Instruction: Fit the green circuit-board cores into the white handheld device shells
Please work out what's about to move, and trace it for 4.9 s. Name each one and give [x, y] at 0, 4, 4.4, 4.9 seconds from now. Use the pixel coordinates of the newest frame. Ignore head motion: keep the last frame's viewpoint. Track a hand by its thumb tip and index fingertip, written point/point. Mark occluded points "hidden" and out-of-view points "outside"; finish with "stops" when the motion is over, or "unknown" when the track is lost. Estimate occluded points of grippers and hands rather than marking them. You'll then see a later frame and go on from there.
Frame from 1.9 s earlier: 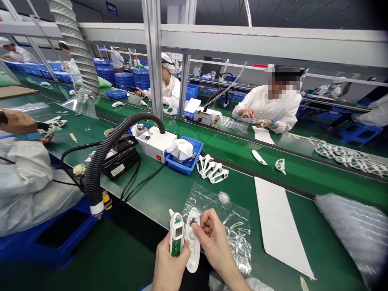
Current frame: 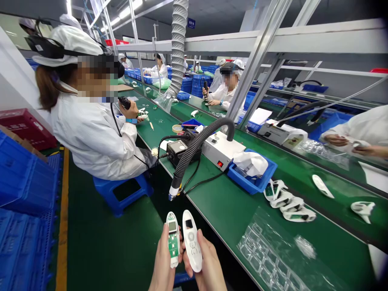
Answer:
white device body with green circuit board: [173, 239] [276, 219] hidden hidden
white front shell with buttons: [192, 241] [238, 210] outside outside
left hand: [172, 223]/[180, 240] [246, 205]/[239, 203] outside outside
right hand: [200, 227]/[183, 245] outside outside outside

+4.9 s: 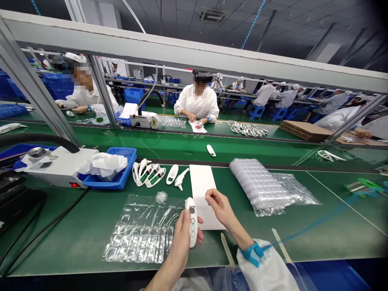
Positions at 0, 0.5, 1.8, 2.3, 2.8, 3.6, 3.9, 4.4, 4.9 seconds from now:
white device body with green circuit board: [189, 221] [159, 239] [135, 250] [183, 167] [181, 133] stops
white front shell with buttons: [192, 221] [177, 237] [171, 246] [186, 171] hidden hidden hidden hidden hidden
white device body with green circuit board: [156, 177] [156, 177] [156, 177] [156, 177] [156, 177] [158, 177] [154, 205] [150, 219] [111, 243]
white front shell with buttons: [211, 150] [211, 150] [211, 150] [211, 150] [177, 146] [184, 161] [158, 208] [112, 257] [151, 210]
left hand: [189, 209]/[199, 218] [170, 220]/[184, 235] unknown
right hand: [206, 195]/[208, 201] [182, 220]/[183, 230] [169, 236]/[165, 231] [192, 164]/[191, 166] [183, 152]/[185, 152] [193, 154]/[191, 154] [171, 193]/[167, 194] [157, 226]/[153, 236] [164, 192]/[161, 192]

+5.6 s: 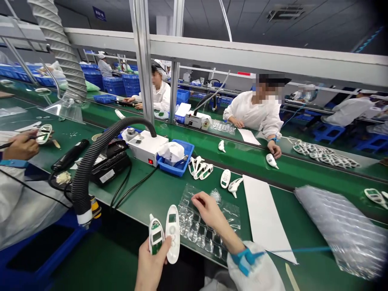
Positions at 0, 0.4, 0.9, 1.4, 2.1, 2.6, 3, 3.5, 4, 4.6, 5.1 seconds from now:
white device body with green circuit board: [156, 238] [150, 240] [150, 244] [154, 246] [146, 249] [133, 257] [137, 256] [109, 255] [82, 257] [84, 253] [115, 268]
white front shell with buttons: [173, 234] [162, 237] [161, 246] [165, 247] [157, 251] [134, 258] [138, 257] [117, 246] [79, 250] [96, 253] [136, 271]
left hand: [174, 235]/[167, 250] [165, 236]/[162, 246] [165, 243]/[162, 254] [168, 244]/[165, 254] [162, 247]/[159, 258] [148, 253]/[144, 265] [149, 253]/[149, 262] [115, 247]/[124, 247] [73, 244]/[93, 248] [75, 237]/[96, 241] [111, 249]/[126, 248]
right hand: [193, 201]/[191, 205] [189, 201]/[188, 204] [176, 219]/[175, 226] [176, 220]/[175, 230] [166, 230]/[172, 232] [147, 236]/[158, 242] [150, 236]/[161, 242] [127, 239]/[130, 248] [99, 226]/[96, 246] [116, 229]/[108, 246] [156, 254]/[142, 268]

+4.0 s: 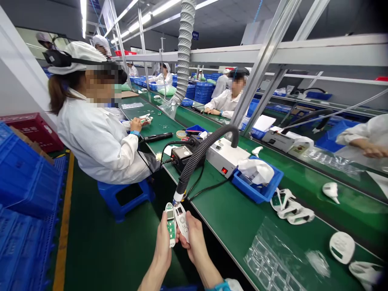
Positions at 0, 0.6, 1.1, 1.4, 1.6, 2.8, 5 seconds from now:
white device body with green circuit board: [171, 225] [173, 223] [197, 257] [206, 260] [207, 263] [204, 260] hidden
white front shell with buttons: [182, 222] [192, 233] [232, 287] outside outside [225, 272] hidden
white wiping cloth: [257, 171] [257, 171] [257, 171] [257, 171] [257, 171] [270, 187] [287, 193]
left hand: [168, 211]/[176, 223] [170, 206]/[178, 218] [196, 237]/[204, 244] [205, 241]/[210, 240] [206, 241]/[212, 244] [223, 262]/[211, 256] unknown
right hand: [186, 209]/[178, 222] [199, 221]/[186, 230] [243, 281]/[222, 280] unknown

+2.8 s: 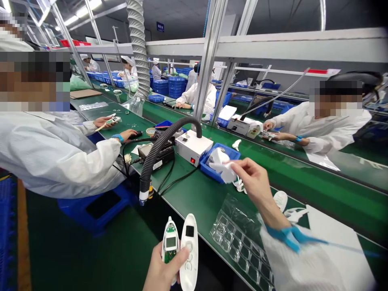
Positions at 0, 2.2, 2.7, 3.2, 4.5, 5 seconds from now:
white device body with green circuit board: [170, 247] hidden [207, 239] [254, 265] outside outside
white front shell with buttons: [189, 251] hidden [229, 254] [296, 284] outside outside
white wiping cloth: [224, 168] [239, 171] [235, 171] stops
right hand: [232, 164]/[233, 170] [248, 157]/[240, 159] [245, 244]/[226, 238] outside/[279, 270] outside outside

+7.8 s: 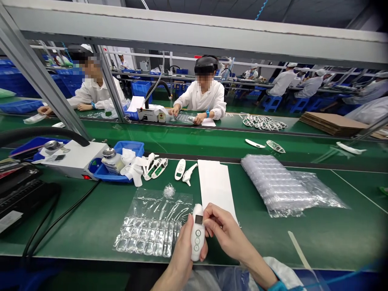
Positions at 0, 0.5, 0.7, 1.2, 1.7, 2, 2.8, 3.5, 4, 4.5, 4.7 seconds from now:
white device body with green circuit board: [196, 232] [196, 234] [195, 234] [195, 236] [195, 237] [194, 238] [191, 235] [192, 133] stops
white device body with green circuit board: [276, 146] [276, 146] [276, 146] [276, 146] [276, 146] [276, 146] [276, 146] [276, 146] [228, 133] [197, 143] [167, 216]
white front shell with buttons: [255, 144] [255, 144] [255, 144] [255, 144] [255, 144] [255, 144] [255, 144] [255, 144] [216, 133] [198, 146] [171, 249]
left hand: [193, 214]/[205, 234] [189, 214]/[205, 235] [188, 214]/[204, 236] [188, 215]/[206, 236] [189, 216]/[205, 237] [189, 216]/[205, 238] [190, 219]/[198, 240] unknown
right hand: [205, 217]/[207, 227] [202, 216]/[204, 223] [201, 215]/[203, 223] [201, 217]/[202, 225] [201, 217]/[201, 226] [201, 217]/[201, 226] [193, 218]/[190, 213] [203, 140]/[204, 139] [222, 144]/[225, 141] [210, 157]/[206, 158] [190, 211]/[185, 221]

